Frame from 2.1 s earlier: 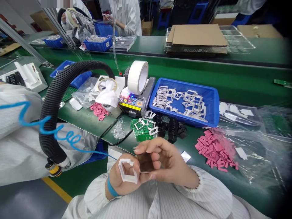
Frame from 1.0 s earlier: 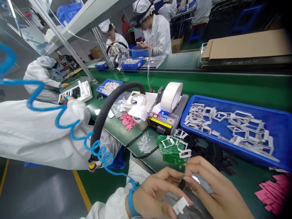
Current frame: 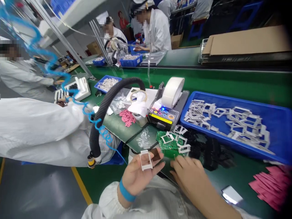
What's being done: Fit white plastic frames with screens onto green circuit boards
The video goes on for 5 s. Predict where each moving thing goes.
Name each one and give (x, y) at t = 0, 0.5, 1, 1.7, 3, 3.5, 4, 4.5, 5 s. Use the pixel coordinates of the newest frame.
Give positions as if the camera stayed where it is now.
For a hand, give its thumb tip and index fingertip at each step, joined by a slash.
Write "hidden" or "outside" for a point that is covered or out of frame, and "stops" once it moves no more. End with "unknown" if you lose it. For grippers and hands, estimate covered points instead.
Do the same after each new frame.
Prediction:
white plastic frame: (146, 160) (169, 176) (166, 168) (184, 175) (177, 170) (202, 178) (191, 174) (197, 181) (204, 203)
dark glass screen: (155, 155) (181, 175) (192, 167) (192, 173) (177, 170) (203, 179) (191, 174) (198, 182) (205, 204)
white backing plate: hidden hidden hidden hidden hidden hidden (234, 199) (232, 181) (204, 174)
left hand: (141, 157)/(152, 156) (163, 167)/(177, 172) (161, 162)/(174, 162) (175, 166)/(191, 164) (171, 166)/(178, 158) (197, 177)/(205, 168) (184, 167)/(197, 169) (192, 183)/(200, 172) (194, 199)/(211, 198)
right hand: (177, 168)/(174, 170) (174, 174)/(169, 165) (197, 169)/(195, 159) (202, 187)/(192, 163) outside/(196, 164) outside/(209, 164) (240, 199)/(227, 189) (235, 179)/(232, 175) (207, 173)/(198, 162)

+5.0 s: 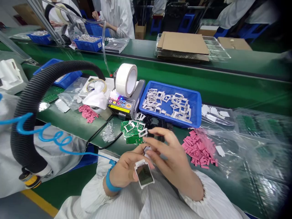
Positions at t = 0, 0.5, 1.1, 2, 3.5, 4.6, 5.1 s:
white plastic frame: (144, 174) (145, 169) (148, 180) (134, 152) (142, 150) (136, 154) (134, 152)
dark glass screen: (145, 175) (145, 169) (149, 180) hidden hidden hidden hidden
white backing plate: (147, 150) (151, 150) (157, 161) (139, 152) (142, 149) (136, 153) (134, 151)
pink rubber strip: hidden hidden hidden hidden hidden (138, 163) (141, 156)
left hand: (136, 175)/(150, 168) (138, 169)/(151, 164) (140, 178)/(155, 174) (135, 158)/(137, 143) (138, 145)/(148, 144) (132, 152)/(142, 148) (131, 156)/(134, 139)
right hand: (150, 148)/(145, 141) (158, 154)/(155, 157) (167, 156)/(158, 159) (148, 161)/(138, 155) (187, 143)/(189, 145) (145, 159)/(142, 161) (137, 156)/(136, 152)

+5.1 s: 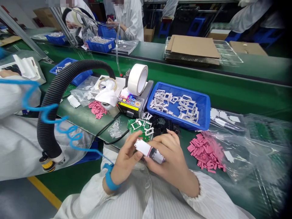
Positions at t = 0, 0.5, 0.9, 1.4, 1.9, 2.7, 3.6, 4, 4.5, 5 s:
white plastic frame: (143, 147) (122, 151) (67, 163) (76, 159) (133, 144) hidden (151, 155) (151, 154) (151, 154) hidden
dark glass screen: hidden hidden hidden (75, 159) (134, 145) hidden hidden hidden hidden hidden
white backing plate: (143, 147) (122, 151) hidden hidden hidden hidden (151, 155) (151, 154) (151, 154) hidden
white plastic frame: hidden hidden hidden hidden hidden hidden (203, 135) (177, 144) (138, 158) (66, 163)
dark glass screen: hidden hidden hidden hidden hidden hidden hidden hidden (180, 135) (115, 135)
piece of clear tape: hidden hidden (134, 115) (124, 121) (137, 151) hidden hidden hidden hidden hidden
left hand: (140, 151)/(143, 136) (116, 155)/(120, 147) (63, 166)/(66, 156) (74, 162)/(77, 152) (130, 145)/(137, 138) (132, 143)/(135, 137) (147, 162)/(156, 157) (170, 163)/(168, 167) (136, 154)/(141, 150) (65, 165)/(63, 156)
right hand: (146, 152)/(145, 147) (130, 143)/(130, 141) (131, 114)/(134, 118) (125, 118)/(133, 126) (137, 150)/(138, 156) (132, 160)/(129, 141) (206, 136)/(203, 137) (169, 165)/(162, 163) (179, 135)/(183, 135) (115, 139)/(114, 136)

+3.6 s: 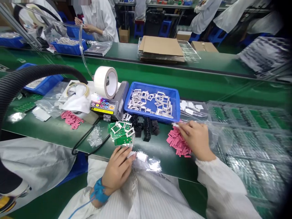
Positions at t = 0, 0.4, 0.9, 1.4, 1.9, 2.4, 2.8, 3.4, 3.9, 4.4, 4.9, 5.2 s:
white plastic frame: (176, 126) (155, 139) (118, 162) (37, 189) (33, 195) (89, 192) (121, 187) (125, 186) (116, 163) (127, 166) (110, 175) (105, 185)
dark glass screen: hidden hidden (158, 129) (87, 145) (32, 198) (109, 177) (130, 164) (131, 161) (124, 150) (135, 154) (127, 164) (125, 169)
left hand: (130, 164)/(137, 156) (147, 160)/(146, 164) (116, 159)/(121, 153) (36, 192)/(31, 183) (35, 195)/(29, 192) (78, 197)/(100, 183) (114, 196)/(129, 181) (125, 201)/(137, 180) (113, 168)/(125, 158) (122, 169)/(132, 160) (103, 175)/(118, 172) (96, 189)/(115, 184)
right hand: (178, 126)/(177, 127) (146, 162)/(141, 161) (157, 130)/(161, 129) (88, 149)/(86, 145) (21, 204)/(25, 202) (109, 169)/(96, 176) (138, 156)/(136, 161) (140, 153)/(138, 159) (154, 156)/(157, 164) (137, 162)/(134, 149) (132, 182)/(126, 157) (132, 185)/(126, 159)

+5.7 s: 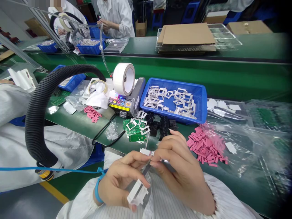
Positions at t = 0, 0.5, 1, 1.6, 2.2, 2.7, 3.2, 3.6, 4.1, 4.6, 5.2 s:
white plastic frame: (138, 193) (139, 184) (133, 154) (140, 163) (137, 150) (136, 146) (133, 138) (136, 147) (147, 160) (144, 167) (135, 169)
dark glass screen: (146, 165) (146, 160) (146, 148) (147, 157) (162, 148) (137, 145) (133, 138) (135, 146) (147, 158) (144, 165) (135, 167)
white backing plate: (231, 148) (231, 148) (231, 148) (231, 148) (231, 148) (231, 148) (231, 148) (231, 148) (238, 150) (187, 165) (141, 152)
left hand: outside/(148, 186) (140, 204)/(149, 178) (129, 152)/(142, 151) (136, 164)/(149, 157) (138, 156)/(140, 141) (144, 150)/(133, 143) (139, 141)/(129, 138) (133, 146)/(139, 138) (142, 160)/(152, 154) (138, 165)/(154, 160) (129, 169)/(143, 164)
right hand: (156, 155)/(153, 161) (154, 150)/(152, 158) (173, 163)/(177, 171) (146, 159)/(143, 149) (157, 154)/(160, 142) (138, 149)/(141, 141) (131, 142)/(136, 136) (209, 158)/(209, 163) (230, 147)/(232, 146) (191, 163)/(170, 163) (143, 148)/(138, 146)

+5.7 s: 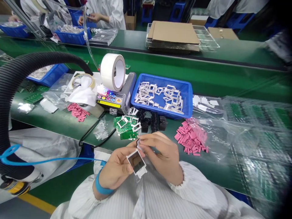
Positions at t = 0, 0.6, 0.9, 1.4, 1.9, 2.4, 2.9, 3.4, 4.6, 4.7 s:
white plastic frame: (137, 163) (141, 163) (138, 159) (140, 172) (132, 174) (131, 177) (140, 168) (144, 164) (140, 157) (141, 158)
dark glass screen: (136, 161) (140, 161) (138, 158) (140, 171) (131, 172) hidden hidden hidden hidden hidden
white backing plate: (139, 146) (142, 142) (144, 145) (154, 160) (158, 152) (137, 174) (139, 170) (144, 165) (141, 158) (141, 160)
left hand: (134, 166)/(142, 155) (138, 166)/(147, 155) (133, 160)/(144, 147) (133, 178)/(152, 165) (118, 176)/(141, 171) (127, 162)/(144, 168) (134, 162)/(149, 161) (136, 162)/(152, 155) (138, 153)/(148, 155) (139, 155)/(148, 156)
right hand: (143, 142)/(139, 146) (146, 145)/(141, 141) (160, 151)/(158, 156) (160, 159)/(151, 146) (162, 156)/(145, 149) (140, 186)/(138, 178) (166, 168)/(153, 155) (178, 130)/(179, 134) (147, 145)/(143, 149) (145, 145)/(141, 150)

